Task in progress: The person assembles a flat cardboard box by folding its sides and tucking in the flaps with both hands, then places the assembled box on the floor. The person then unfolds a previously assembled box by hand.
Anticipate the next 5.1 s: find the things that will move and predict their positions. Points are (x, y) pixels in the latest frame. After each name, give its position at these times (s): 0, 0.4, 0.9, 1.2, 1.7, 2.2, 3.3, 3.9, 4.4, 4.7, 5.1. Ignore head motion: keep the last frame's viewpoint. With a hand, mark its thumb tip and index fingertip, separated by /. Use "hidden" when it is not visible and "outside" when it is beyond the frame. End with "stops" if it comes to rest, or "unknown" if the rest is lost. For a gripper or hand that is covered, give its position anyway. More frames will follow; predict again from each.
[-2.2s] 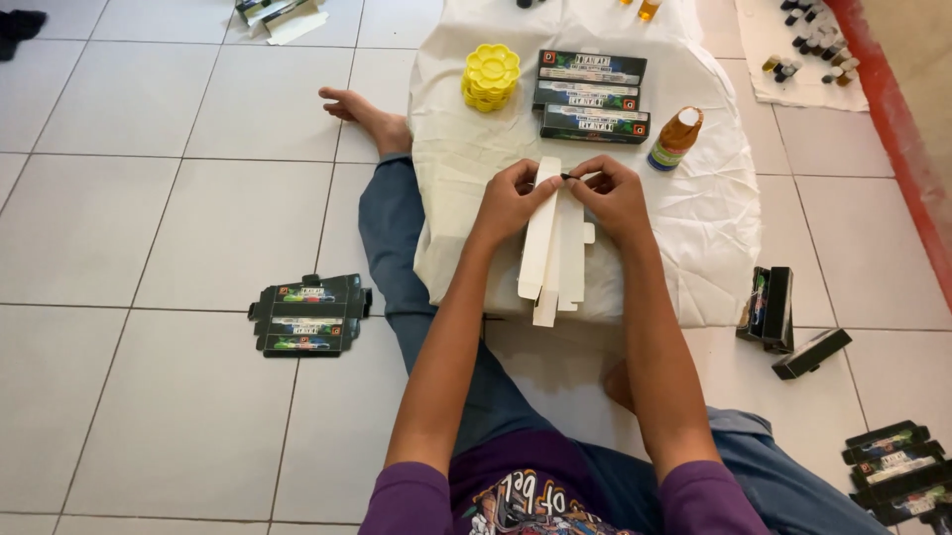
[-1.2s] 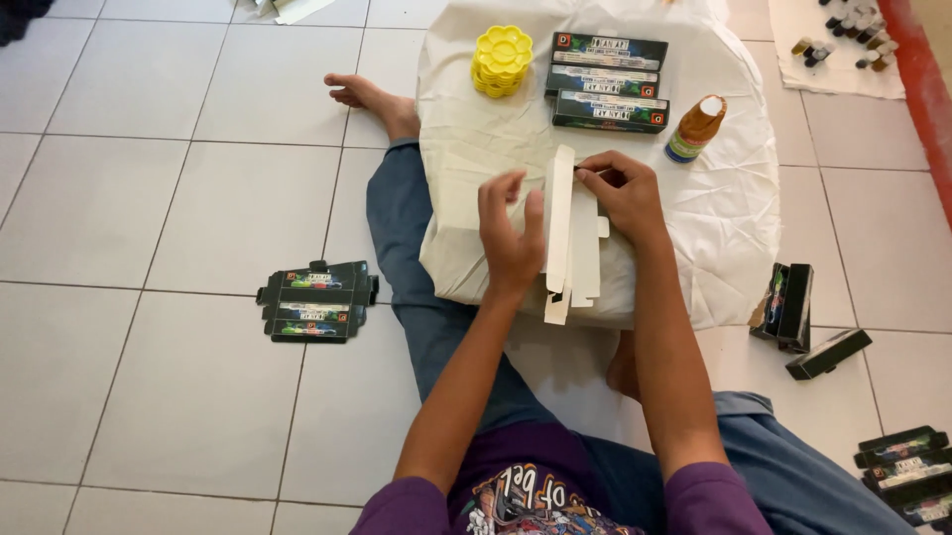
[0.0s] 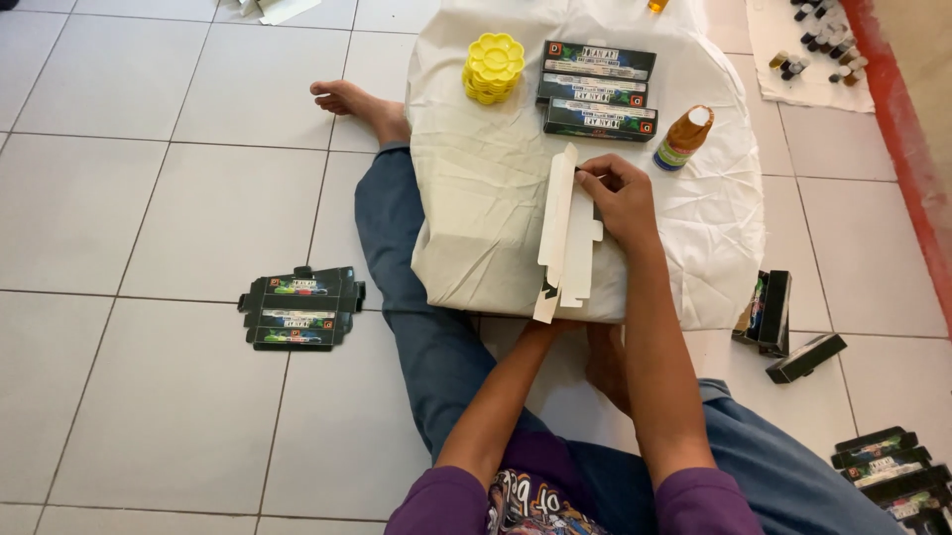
black printed cardboard box with white interior: (568, 233) (567, 231) (560, 231) (556, 230) (547, 222) (546, 179) (573, 128) (563, 126) (552, 121) (553, 126) (557, 161)
left hand: (574, 299)/(571, 305) (536, 303)/(540, 312) (481, 315)/(493, 322) (481, 331)/(494, 338) (533, 195)/(527, 181) (478, 166)/(494, 167) (532, 128)/(470, 101) (507, 115)/(457, 119) (485, 114)/(471, 117) (490, 119)/(489, 124) (512, 125)/(508, 136)
right hand: (578, 176)/(581, 170) (578, 175)/(581, 169) (573, 178)/(577, 169) (572, 174)/(576, 166) (579, 178)/(578, 171) (610, 162)/(615, 158) (618, 163)/(625, 168) (608, 164)/(613, 176) (594, 163)/(600, 175) (602, 161)/(605, 175) (625, 144)/(626, 161)

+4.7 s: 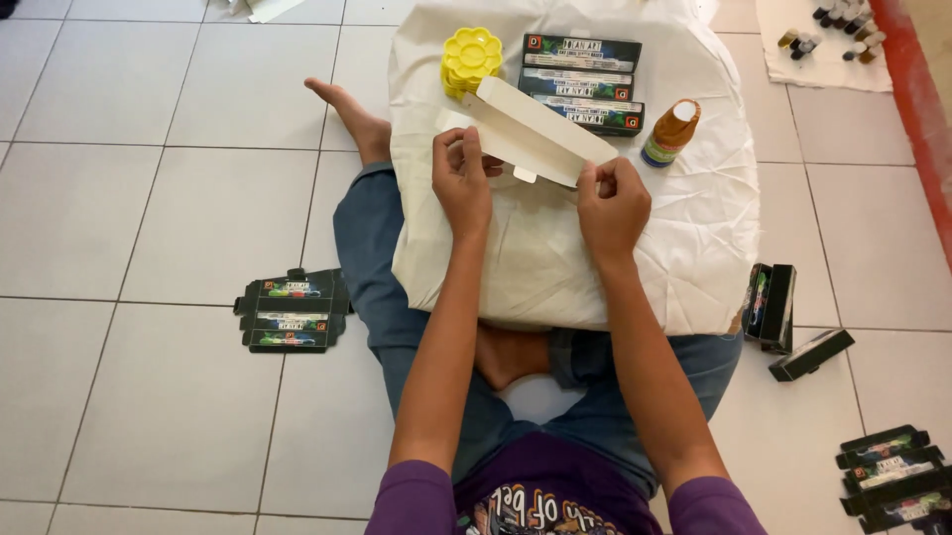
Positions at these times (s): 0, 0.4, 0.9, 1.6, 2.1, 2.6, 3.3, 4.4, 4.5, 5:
black printed cardboard box with white interior: (537, 135) (542, 171) (564, 225) (562, 231) (556, 230) (543, 233) (541, 234) (556, 237) stops
left hand: (471, 131)/(472, 135) (494, 136)/(492, 147) (545, 165)/(534, 172) (541, 164)/(542, 166) (540, 164)/(545, 165) (542, 167)/(543, 156) (547, 163)/(541, 153) (561, 178)/(543, 148) (559, 177)/(547, 154) (556, 175)/(547, 166)
right hand: (589, 168)/(592, 182) (608, 154)/(609, 171) (559, 169)/(568, 148) (571, 175)/(565, 164) (566, 175)/(560, 164) (563, 173)/(556, 169) (559, 171)/(561, 161) (565, 175)/(563, 166) (566, 175)/(564, 165) (567, 176)/(575, 157)

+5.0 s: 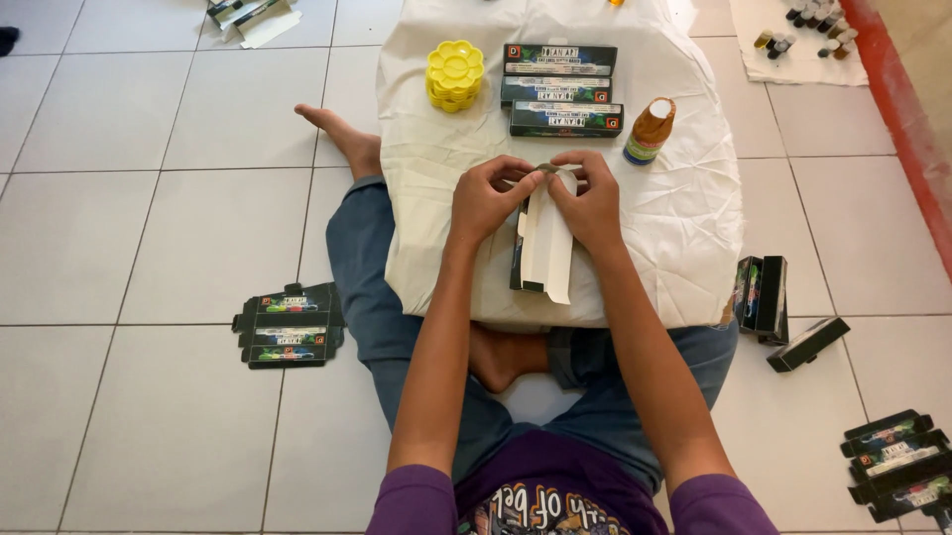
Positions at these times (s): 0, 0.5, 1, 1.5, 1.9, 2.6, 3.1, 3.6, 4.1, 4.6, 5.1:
black printed cardboard box with white interior: (543, 238) (535, 235) (529, 237) (527, 243) (532, 243) (527, 242) (523, 239) (526, 244) (527, 243) (534, 245) (545, 206)
left hand: (540, 180)/(532, 171) (532, 170)/(528, 166) (533, 179)/(527, 172) (525, 182)/(533, 176) (527, 185)/(530, 180) (533, 171)/(534, 174) (529, 169)/(526, 168) (532, 175)/(526, 169) (528, 171)/(526, 176) (534, 176)/(532, 180) (506, 148)/(504, 149)
right hand: (551, 180)/(558, 161) (554, 167)/(545, 165) (544, 178)/(544, 168) (539, 182)/(545, 178) (539, 184)/(544, 180) (542, 183)/(541, 175) (540, 183)/(539, 173) (539, 183)/(539, 173) (540, 187)/(540, 177) (540, 184)/(540, 173) (577, 157)/(579, 126)

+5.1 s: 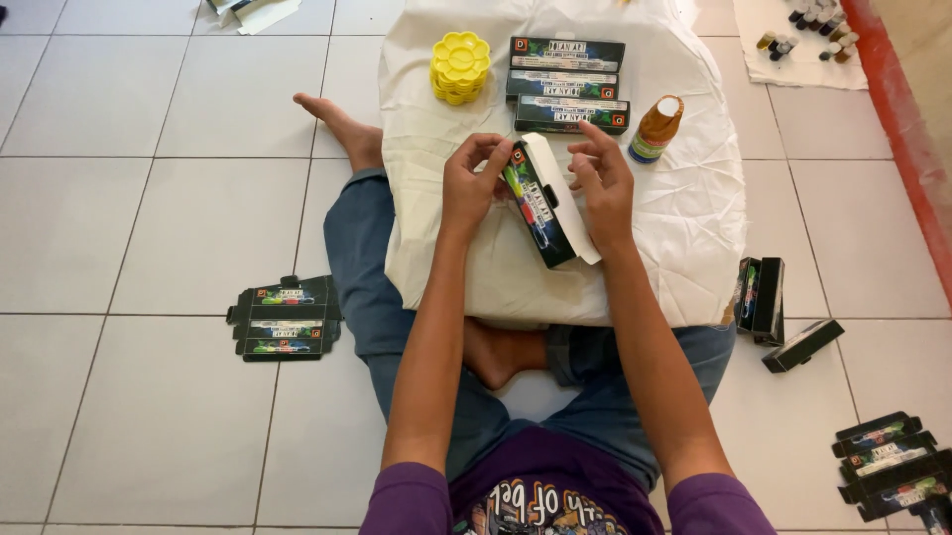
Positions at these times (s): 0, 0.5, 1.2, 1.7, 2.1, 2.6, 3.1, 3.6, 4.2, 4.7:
black printed cardboard box with white interior: (546, 202) (535, 118) (551, 134) (546, 135) (549, 145) (554, 149) (562, 164) (561, 173) stops
left hand: (508, 143)/(505, 144) (464, 130)/(459, 123) (479, 136)/(478, 125) (484, 147)/(474, 131) (484, 142)/(463, 115) (490, 148)/(484, 147) (504, 157)/(498, 157) (506, 166)/(508, 147) (496, 155)/(504, 136) (498, 152)/(505, 133)
right hand: (579, 154)/(582, 123) (622, 148)/(586, 151) (626, 145)/(619, 144) (615, 149)/(609, 135) (609, 155)/(633, 131) (606, 157)/(621, 130) (619, 157)/(628, 144) (612, 168)/(625, 154) (603, 167)/(622, 142) (612, 165)/(621, 144)

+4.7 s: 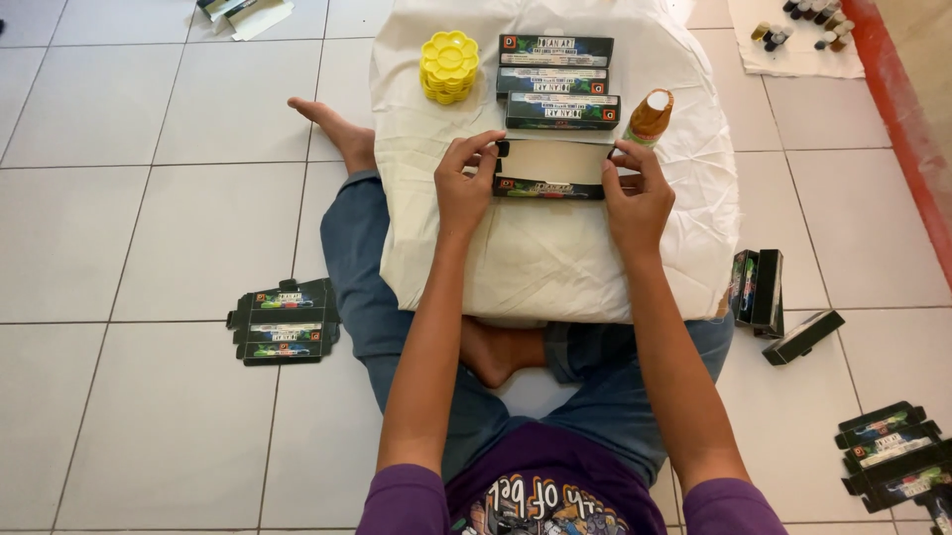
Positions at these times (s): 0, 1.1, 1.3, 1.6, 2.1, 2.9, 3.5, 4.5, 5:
left hand: (494, 150)/(501, 131) (503, 147)/(504, 137) (501, 149)/(501, 134) (500, 150)/(502, 133) (498, 151)/(500, 135) (495, 149)/(500, 141) (495, 158)/(500, 144) (520, 172)/(518, 146) (513, 167)/(514, 151)
right hand: (608, 161)/(617, 140) (607, 165)/(615, 147) (615, 160)/(615, 151) (615, 162)/(613, 153) (610, 168)/(603, 152) (588, 172)/(590, 153) (598, 171)/(590, 158) (594, 173)/(576, 153) (591, 171)/(581, 153)

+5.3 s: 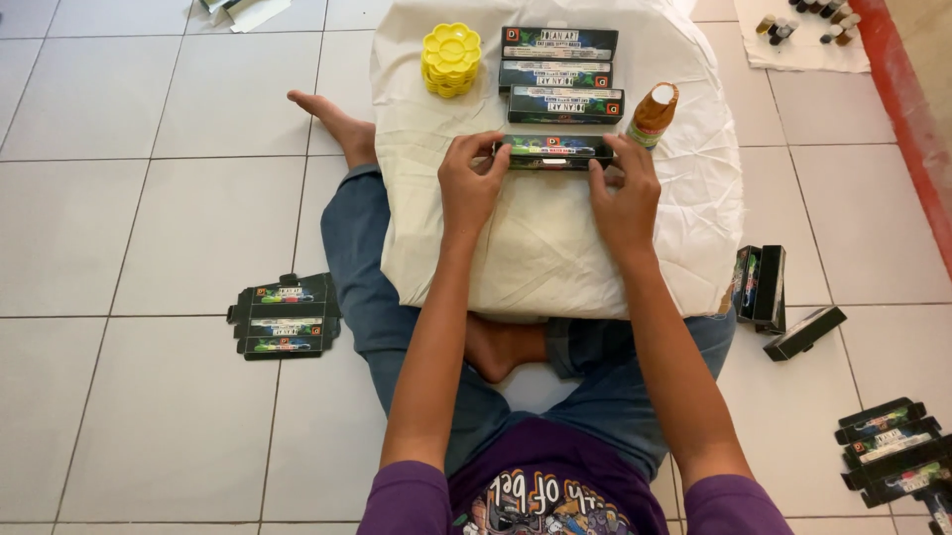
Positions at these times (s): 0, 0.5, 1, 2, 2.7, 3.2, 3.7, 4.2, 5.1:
black printed cardboard box with white interior: (555, 152) (555, 145) (561, 143) (559, 124) (555, 151) (689, 187) (812, 286) (806, 311) (806, 311)
left hand: (511, 149)/(504, 133) (499, 147)/(493, 124) (495, 148)/(487, 121) (474, 145)/(472, 116) (488, 138)/(484, 125) (485, 143)/(491, 132) (487, 143)/(497, 136) (505, 152)/(511, 148) (347, 336)/(311, 318)
right hand: (594, 161)/(604, 134) (617, 154)/(626, 135) (613, 160)/(631, 128) (611, 157)/(632, 121) (588, 171)/(622, 131) (696, 238)/(748, 228) (796, 312)/(820, 331) (760, 228)/(760, 219) (555, 186)/(558, 180)

